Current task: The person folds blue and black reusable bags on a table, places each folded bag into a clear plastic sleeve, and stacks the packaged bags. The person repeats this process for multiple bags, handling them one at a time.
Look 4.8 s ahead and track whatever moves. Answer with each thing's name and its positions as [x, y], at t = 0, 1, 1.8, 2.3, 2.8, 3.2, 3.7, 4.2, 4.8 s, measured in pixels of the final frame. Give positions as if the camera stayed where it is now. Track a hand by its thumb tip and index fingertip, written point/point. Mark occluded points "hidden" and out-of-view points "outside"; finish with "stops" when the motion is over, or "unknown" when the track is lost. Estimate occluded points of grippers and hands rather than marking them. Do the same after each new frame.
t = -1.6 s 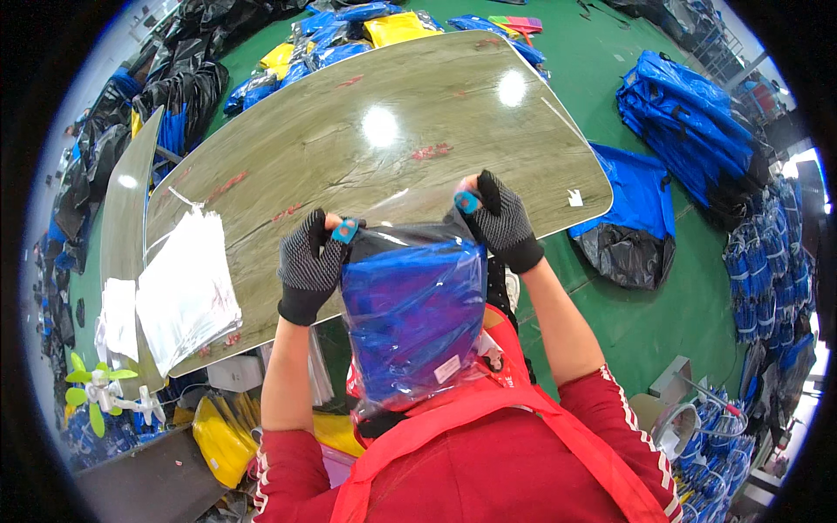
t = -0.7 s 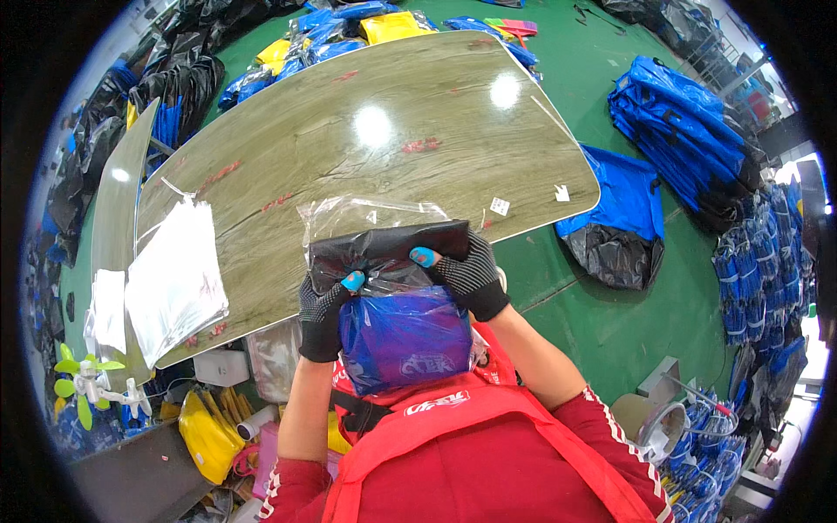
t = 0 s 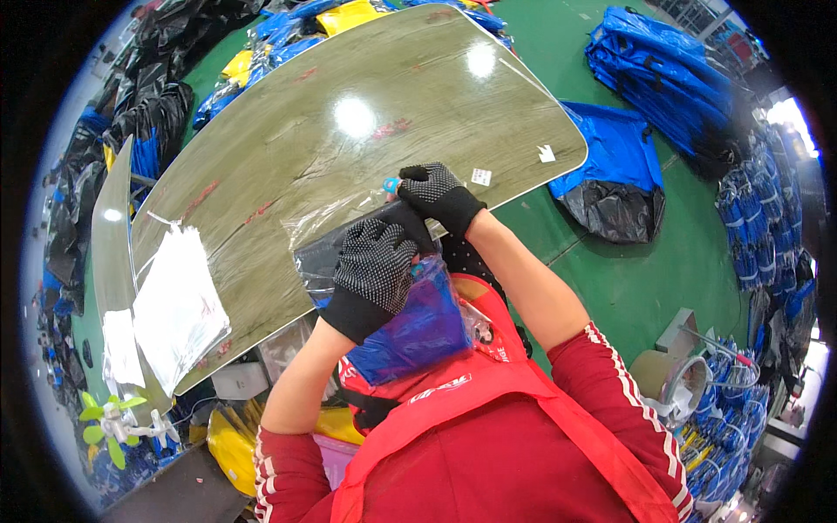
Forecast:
folded blue and black bag in clear sleeve: [392, 294] [376, 283] [361, 215] [400, 275] [406, 280] [400, 279] [398, 279] [398, 276] [393, 273]
thin adhesive backing strip: hidden hidden hidden hidden [343, 160] [306, 177] [310, 180] [520, 11] hidden
left hand: [408, 267]/[411, 255] [281, 234]/[298, 242] [215, 187]/[239, 185] [306, 224]/[321, 226] [302, 192]/[315, 186] [306, 192]/[322, 187] [312, 200]/[322, 185] [277, 199]/[297, 194] [293, 299]/[308, 285]
right hand: [389, 185]/[397, 201] [366, 164]/[381, 175] [386, 72]/[391, 101] [399, 73]/[403, 84] [403, 129]/[401, 115] [322, 188]/[315, 180] [333, 185]/[323, 176] outside [478, 229]/[448, 222]

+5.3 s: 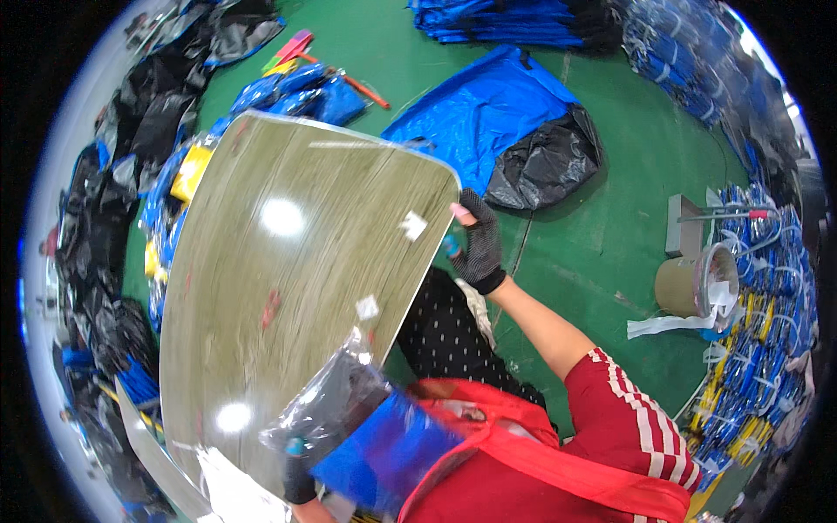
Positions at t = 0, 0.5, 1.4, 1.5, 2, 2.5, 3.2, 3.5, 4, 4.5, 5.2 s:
folded blue and black bag in clear sleeve: [360, 429] [173, 158] hidden hidden hidden hidden hidden hidden hidden hidden hidden
blue and black reusable bag: [504, 131] [497, 105] [302, 471] [313, 443] [306, 407] [300, 406] [270, 442] [275, 405] [278, 393] [321, 360] [338, 369]
left hand: [283, 436]/[286, 420] [221, 366]/[225, 348] [218, 481]/[211, 462] [250, 479]/[238, 464] [271, 457]/[264, 459] [268, 466]/[262, 469] [302, 369]/[256, 349] [324, 337]/[285, 309] [411, 325]/[380, 290] [279, 490]/[256, 507] [321, 506]/[296, 502]
right hand: [441, 243]/[450, 214] [501, 145]/[507, 138] [420, 371]/[414, 347] [319, 290]/[344, 247] [295, 242]/[306, 181] [295, 209]/[309, 190] [265, 237]/[272, 215] [277, 224]/[280, 185] [191, 247]/[184, 204] [341, 268]/[325, 216] [339, 268]/[313, 213]

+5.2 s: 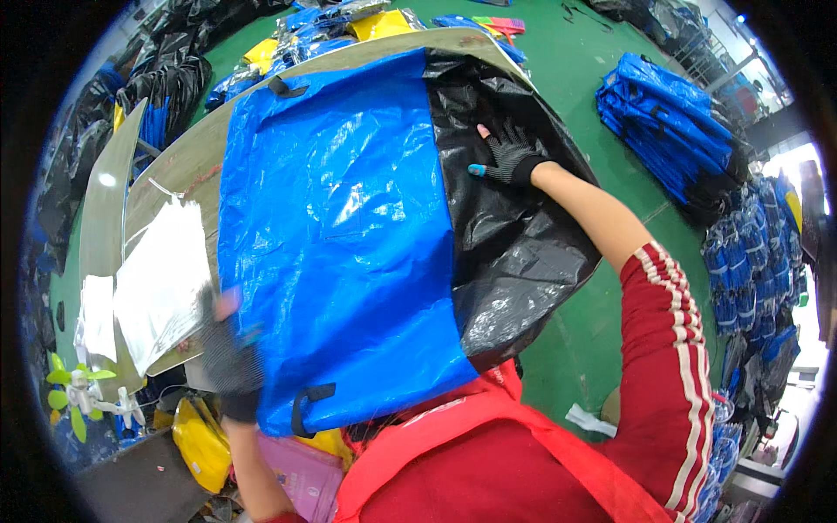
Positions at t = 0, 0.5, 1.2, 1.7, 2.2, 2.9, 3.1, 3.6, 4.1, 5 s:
blue and black reusable bag: [392, 235] [399, 223] [376, 207] [377, 206] [391, 240] [417, 225] [417, 242] [411, 247] [421, 243] [425, 196]
left hand: [273, 331]/[254, 306] [318, 171]/[306, 161] [209, 166]/[210, 169] [377, 188]/[371, 145] [157, 189]/[152, 175] [449, 201]/[452, 176] [359, 155]/[351, 122] [327, 168]/[316, 143] [434, 207]/[436, 162] [517, 206]/[530, 173]
right hand: [474, 170]/[485, 126] [456, 150]/[481, 115] [480, 124]/[482, 107] [432, 67]/[426, 40] [461, 169]/[476, 162] [476, 185]/[481, 183] [485, 198]/[468, 191] [510, 171]/[525, 131] [549, 174]/[561, 137] [546, 214]/[541, 204]

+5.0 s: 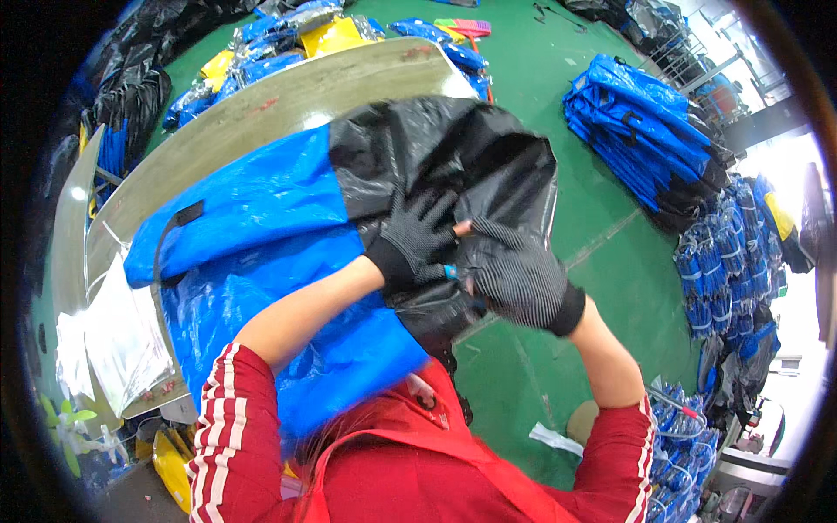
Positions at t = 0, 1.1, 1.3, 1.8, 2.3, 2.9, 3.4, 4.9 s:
blue and black reusable bag: [347, 255] [320, 250] [336, 247] [346, 268] [342, 273] [330, 282] [328, 281] [286, 298]
thin adhesive backing strip: hidden hidden hidden hidden hidden [422, 256] [404, 237] [494, 206]
left hand: [453, 253]/[469, 215] [226, 295]/[206, 258] [269, 283]/[260, 247] [378, 273]/[398, 246] [281, 341]/[293, 311] [199, 352]/[192, 352] [367, 297]/[354, 241] [419, 348]/[421, 324]
right hand: [477, 276]/[471, 263] [444, 225]/[442, 195] [448, 222]/[462, 157] [436, 299]/[429, 270] [400, 200]/[415, 186] [406, 205]/[431, 199] [425, 179]/[441, 177] [337, 292]/[331, 236]

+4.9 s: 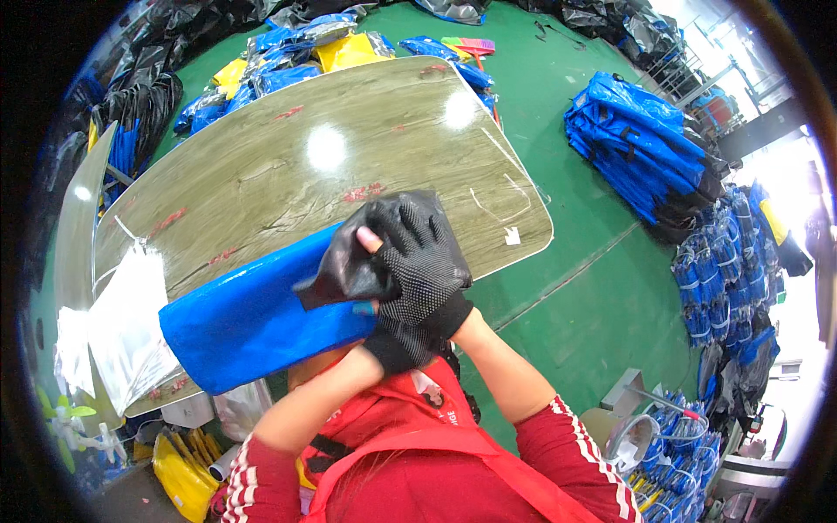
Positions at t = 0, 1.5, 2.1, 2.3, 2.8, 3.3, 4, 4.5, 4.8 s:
blue and black reusable bag: [314, 294] [321, 302] [375, 255] [379, 256] [382, 262] [426, 206] [382, 243] [394, 279] [388, 300]
clear plastic sleeve: hidden hidden hidden hidden hidden hidden [146, 327] [242, 275] [243, 273]
left hand: [439, 346]/[440, 324] [219, 387]/[220, 368] [412, 252]/[419, 207] [414, 256]/[422, 213] [365, 247]/[361, 211] [352, 256]/[365, 242] [142, 303]/[143, 304] [276, 300]/[268, 293] [275, 294]/[271, 290]
right hand: [367, 288]/[365, 235] [320, 330]/[312, 302] [353, 323]/[355, 299] [413, 333]/[419, 306] [407, 246]/[408, 205] [456, 255]/[461, 227] [429, 235]/[425, 229] [437, 254]/[430, 235] [424, 275]/[417, 254]

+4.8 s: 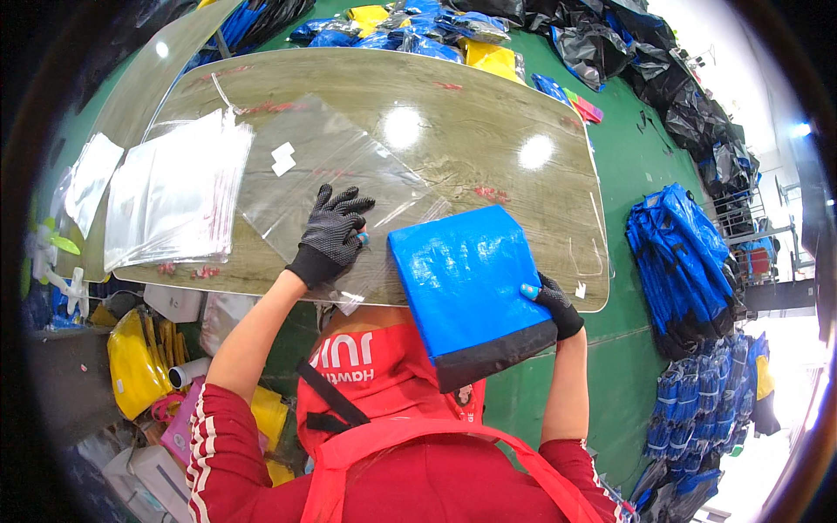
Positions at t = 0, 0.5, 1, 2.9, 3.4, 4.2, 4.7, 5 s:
blue and black reusable bag: [471, 294] [378, 322] [382, 325] [435, 347] [432, 353] [434, 368] [417, 364] [421, 362]
clear plastic sleeve: [343, 200] [359, 213] [375, 206] [460, 265] [449, 292] [455, 313] [438, 312] [432, 306]
clear plastic sleeve: [324, 183] [327, 182] [332, 221] stops
left hand: [364, 236]/[362, 230] [356, 270]/[348, 267] [354, 287]/[358, 275] [383, 407]/[386, 373] [389, 411]/[382, 362] [394, 387]/[391, 344] [391, 368]/[385, 335] [384, 354]/[379, 322]
right hand: [520, 288]/[509, 268] [451, 228]/[442, 232] [449, 250]/[442, 245] [511, 333]/[492, 326] [458, 416]/[466, 373] [476, 390]/[474, 362] [466, 400]/[464, 354] [468, 385]/[464, 351]

